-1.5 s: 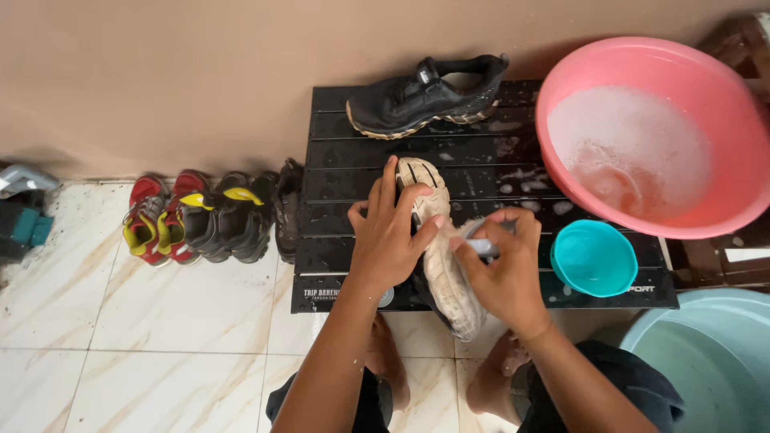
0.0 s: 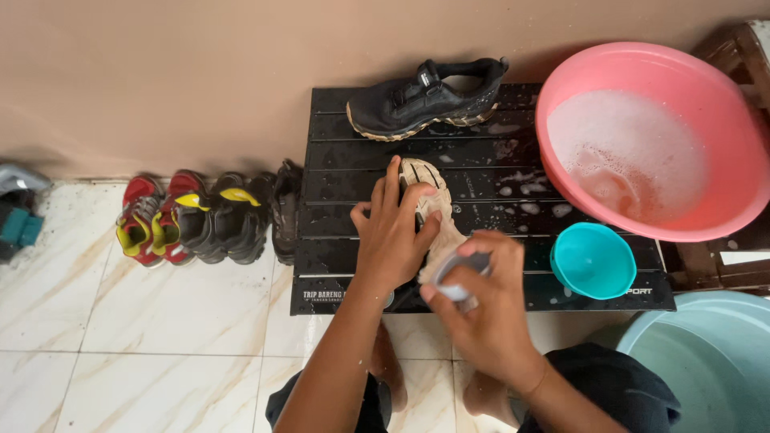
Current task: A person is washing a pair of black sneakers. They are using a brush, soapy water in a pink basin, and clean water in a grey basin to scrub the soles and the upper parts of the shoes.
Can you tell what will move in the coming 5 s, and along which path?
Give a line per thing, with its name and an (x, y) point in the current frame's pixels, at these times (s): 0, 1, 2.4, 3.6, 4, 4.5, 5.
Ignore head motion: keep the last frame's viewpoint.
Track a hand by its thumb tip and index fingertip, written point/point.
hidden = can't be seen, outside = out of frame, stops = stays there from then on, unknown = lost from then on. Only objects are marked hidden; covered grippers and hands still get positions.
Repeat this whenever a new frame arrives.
black sneaker with cream sole: (436, 238) (436, 240) (439, 241) (439, 242) (438, 241) (412, 256) (408, 262)
pale grey scrub brush: (456, 277) (482, 270) (481, 270) (492, 272) (484, 274) (492, 269) (495, 266)
left hand: (433, 216)/(431, 198) (436, 212)/(433, 194) (434, 214)/(434, 196) (435, 209)/(433, 191) (431, 209)/(429, 190) (402, 255)/(378, 213) (380, 295)/(430, 229)
right hand: (426, 286)/(443, 292) (451, 273)/(477, 282) (454, 274)/(469, 281) (471, 273)/(489, 282) (457, 276)/(483, 281) (516, 255)/(509, 263) (515, 247)/(506, 257)

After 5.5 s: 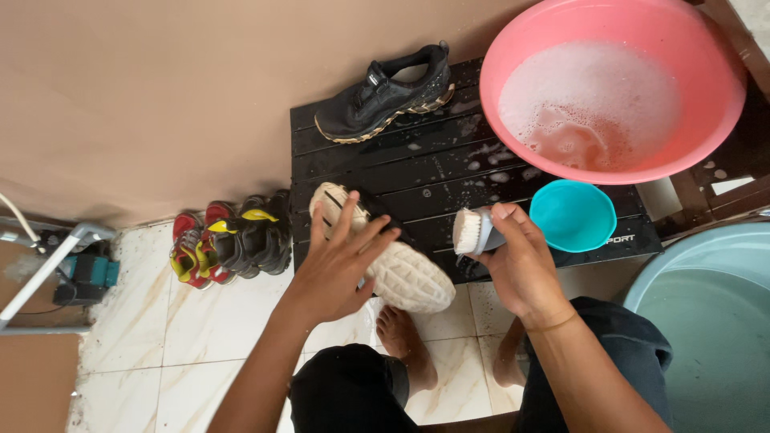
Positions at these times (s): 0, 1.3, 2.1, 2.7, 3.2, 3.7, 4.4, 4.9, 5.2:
black sneaker with cream sole: (379, 249) (370, 216) stops
pale grey scrub brush: (476, 231) (445, 195) (452, 203) (458, 191) (465, 182) (459, 182) (458, 189) (454, 196) (431, 230)
left hand: (369, 282)/(395, 233) (402, 251)/(388, 178) (406, 252)/(386, 176) (402, 251)/(385, 177) (400, 250)/(387, 178) (400, 250)/(385, 176) (398, 251)/(386, 178) stops
right hand: (497, 208)/(490, 218) (427, 207)/(427, 185) (436, 209)/(441, 197) (444, 198)/(444, 181) (453, 184)/(456, 168) (443, 184)/(448, 169) (445, 192)/(449, 177) (438, 198)/(441, 184) (407, 241)/(409, 228)

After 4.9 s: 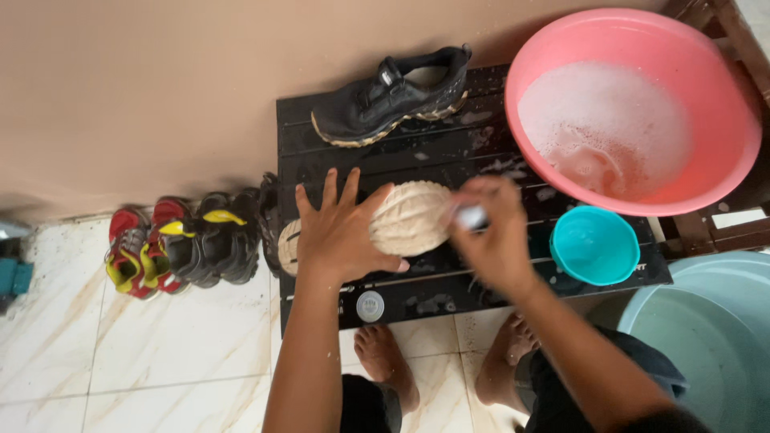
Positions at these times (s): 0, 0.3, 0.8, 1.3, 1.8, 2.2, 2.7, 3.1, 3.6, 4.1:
pale grey scrub brush: (467, 215) (442, 252) (445, 244) (449, 240) (461, 221) (456, 244) (474, 207) (477, 197) (464, 227) (465, 222)
left hand: (402, 273)/(390, 188) (399, 278)/(389, 191) (398, 280)/(390, 191) (397, 276)/(390, 190) (395, 276)/(390, 191) (394, 281)/(391, 193) (363, 265)/(395, 201) (369, 282)/(397, 202) (410, 294)/(399, 204) (417, 288)/(404, 198)
right hand: (448, 216)/(453, 201) (414, 262)/(417, 248) (415, 259)/(421, 239) (420, 250)/(429, 233) (441, 228)/(446, 211) (428, 255)/(432, 238) (461, 199)/(466, 182) (486, 171)/(479, 162) (443, 246)/(442, 204) (443, 239)/(448, 214)

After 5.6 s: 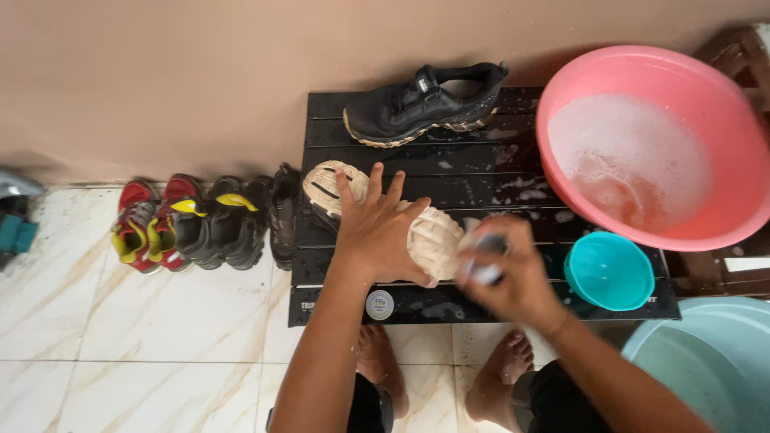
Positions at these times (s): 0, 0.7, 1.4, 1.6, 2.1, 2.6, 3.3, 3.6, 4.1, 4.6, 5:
pale grey scrub brush: (481, 261) (487, 245) (494, 245) (493, 247) (484, 248) (464, 261) (489, 232) (503, 248) stops
small teal plastic bowl: (609, 272) (609, 272) (609, 272) (609, 272) (609, 272) (609, 272) (609, 272) (609, 272) (582, 259) (479, 219) (471, 201)
left hand: (430, 287)/(427, 204) (427, 289)/(426, 209) (428, 290)/(425, 209) (428, 286)/(425, 205) (423, 292)/(426, 206) (415, 290)/(426, 204) (411, 287)/(425, 205) (413, 283)/(417, 202) (427, 288)/(421, 206) (435, 289)/(421, 207) (424, 286)/(418, 204)
right hand: (457, 276)/(458, 259) (471, 260)/(467, 238) (470, 261)/(473, 237) (470, 260)/(472, 236) (460, 257)/(472, 232) (441, 264)/(447, 251) (477, 235)/(484, 216) (541, 278)/(568, 245) (548, 287)/(604, 227) (462, 252)/(477, 174) (464, 243)/(463, 158)

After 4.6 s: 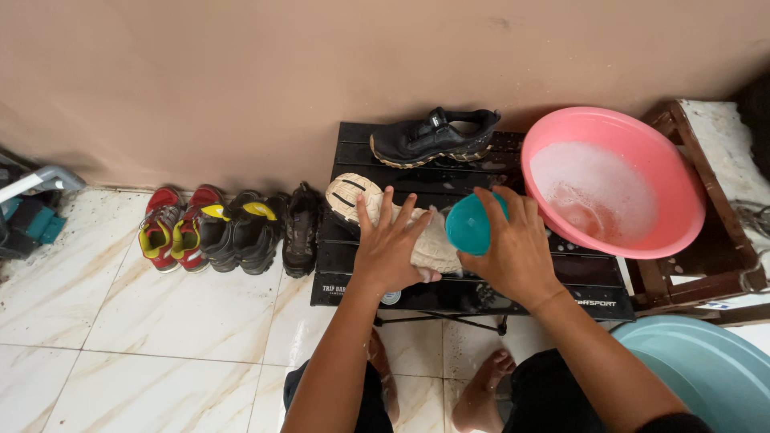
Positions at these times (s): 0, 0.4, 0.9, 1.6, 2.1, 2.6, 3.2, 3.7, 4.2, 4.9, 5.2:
black sneaker with cream sole: (397, 226) (394, 223) (394, 221) (396, 225) (395, 221) (398, 224) (398, 226) (397, 219) (404, 203) (404, 195) (423, 222)
small teal plastic bowl: (478, 225) (472, 209) (482, 219) (410, 183) (500, 218) (477, 209) stops
left hand: (438, 280)/(431, 214) (428, 279)/(428, 211) (427, 278)/(430, 212) (388, 214)/(359, 176) (366, 201)/(360, 175) (365, 198)/(374, 180) (367, 198)/(378, 183) (380, 195)/(345, 178) (380, 196)/(364, 165) (377, 206)/(365, 162) (416, 223)/(415, 184)
right hand: (462, 251)/(478, 189) (464, 243)/(468, 175) (476, 256)/(475, 190) (415, 218)/(390, 161) (483, 243)/(508, 190) (463, 237)/(474, 194) (459, 247)/(453, 226) (431, 284)/(437, 229) (402, 289)/(440, 213) (407, 291)/(445, 205) (413, 278)/(445, 214)

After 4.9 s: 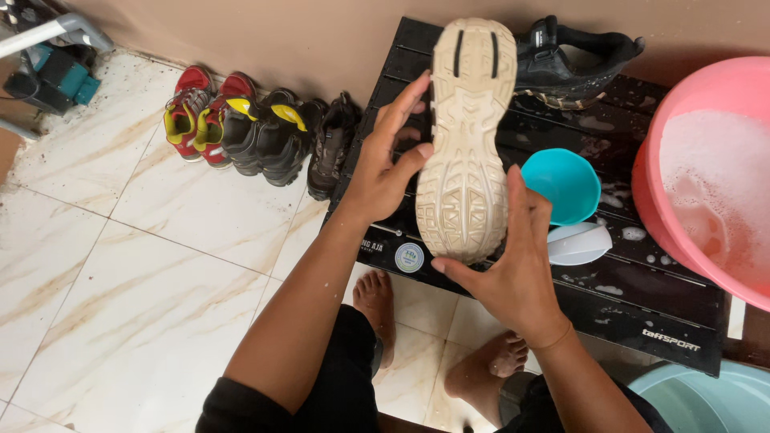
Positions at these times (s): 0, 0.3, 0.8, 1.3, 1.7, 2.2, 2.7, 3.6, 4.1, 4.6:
black sneaker with cream sole: (466, 142) (481, 183) (485, 187) (485, 187) (488, 187) (490, 189) (492, 190) (484, 195) (485, 193) (486, 187)
pale grey scrub brush: (576, 244) (576, 244) (576, 244) (576, 244) (576, 244) (576, 244) (576, 244) (552, 265) (473, 287) (443, 284)
left hand: (425, 149)/(422, 81) (471, 183)/(485, 128) (479, 190)/(495, 158) (477, 192)/(498, 159) (468, 187)/(494, 159) (470, 187)/(497, 159) (472, 191)/(489, 159) (443, 228)/(468, 173) (442, 271)/(482, 177) (435, 266)/(477, 180)
right hand: (435, 266)/(520, 170) (447, 251)/(513, 178) (455, 252)/(514, 183) (469, 222)/(513, 183) (450, 244)/(502, 192) (449, 239)/(505, 191) (478, 285)/(516, 205) (539, 282)/(561, 226) (454, 317)/(486, 246) (445, 319)/(446, 260)

